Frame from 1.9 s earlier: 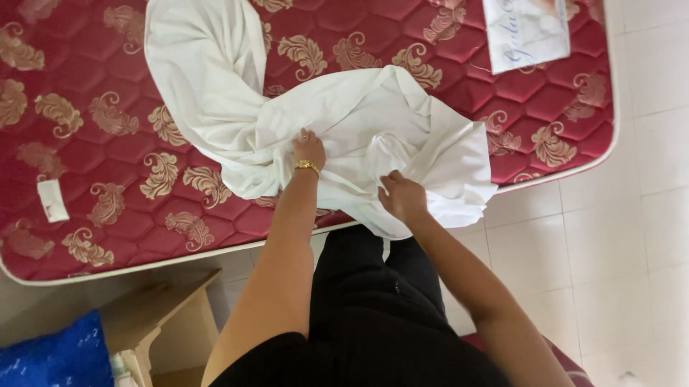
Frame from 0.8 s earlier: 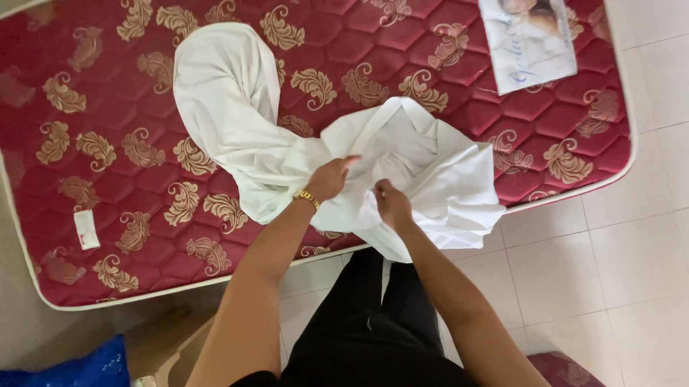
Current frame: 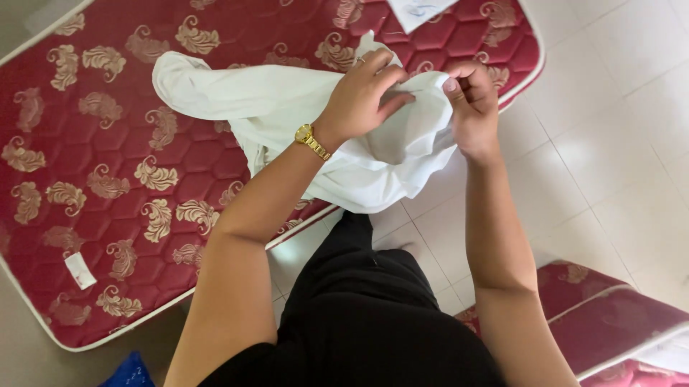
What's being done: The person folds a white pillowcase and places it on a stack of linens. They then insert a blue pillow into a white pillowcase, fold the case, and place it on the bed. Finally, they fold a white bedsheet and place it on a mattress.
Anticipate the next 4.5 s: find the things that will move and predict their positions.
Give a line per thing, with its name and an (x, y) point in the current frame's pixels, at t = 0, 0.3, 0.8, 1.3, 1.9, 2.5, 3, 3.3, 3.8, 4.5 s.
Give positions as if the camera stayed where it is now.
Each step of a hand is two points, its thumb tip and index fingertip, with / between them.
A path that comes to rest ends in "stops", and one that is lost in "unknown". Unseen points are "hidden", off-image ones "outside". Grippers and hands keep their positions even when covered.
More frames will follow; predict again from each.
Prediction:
white bedsheet: (318, 129) (377, 156) (408, 235) (378, 225) (341, 206) (366, 199) (387, 216) (463, 232) (650, 350) (666, 378)
left hand: (411, 102)/(398, 84) (459, 129)/(447, 128) (439, 198)/(428, 200) (390, 196)/(359, 196) (383, 183)/(368, 168) (394, 150)/(383, 142) (506, 193)/(532, 159) (591, 226)/(594, 213) outside outside
right hand: (449, 81)/(449, 78) (509, 135)/(508, 132) (468, 208)/(473, 203) (432, 193)/(445, 194) (398, 158)/(404, 159) (456, 155)/(462, 151) (567, 216)/(568, 195) outside outside outside

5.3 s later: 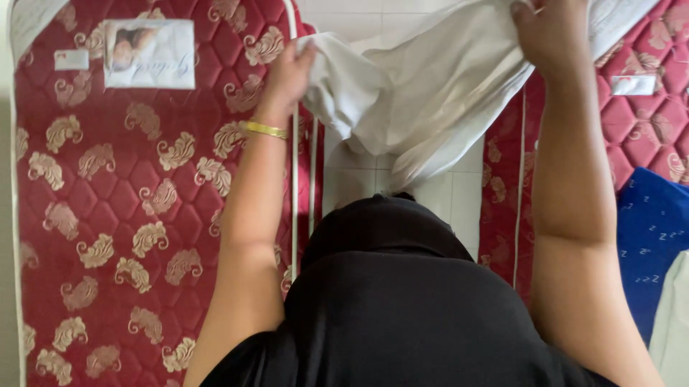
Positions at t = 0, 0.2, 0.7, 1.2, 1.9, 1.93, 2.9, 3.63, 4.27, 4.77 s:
white bedsheet: (425, 97) (379, 102) (356, 151) (406, 143) (490, 120) (495, 120) (577, 91) (556, 98) (576, 73) (581, 79)
left hand: (314, 40)/(318, 42) (314, 61)/(296, 36) (350, 107)/(359, 68) (421, 123)/(441, 72) (467, 81)/(468, 70) (468, 79)/(466, 71) outside outside outside outside

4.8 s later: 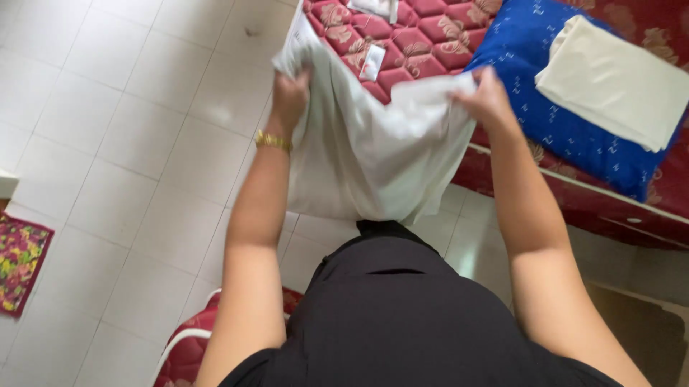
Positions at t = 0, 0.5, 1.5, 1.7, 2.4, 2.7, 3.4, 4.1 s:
white bedsheet: (371, 145) outside (352, 74) (357, 63) (364, 74) (363, 90) outside (373, 63)
left hand: (310, 67)/(314, 57) outside (254, 38)/(253, 53) (262, 7)/(261, 22) (317, 121)/(306, 134) (340, 127)/(341, 138) outside (334, 44)/(337, 55)
right hand: (451, 94)/(473, 77) outside (458, 107)/(455, 104) (474, 75)/(473, 70) (376, 51)/(388, 21) (375, 65)/(381, 61) outside (412, 107)/(417, 116)

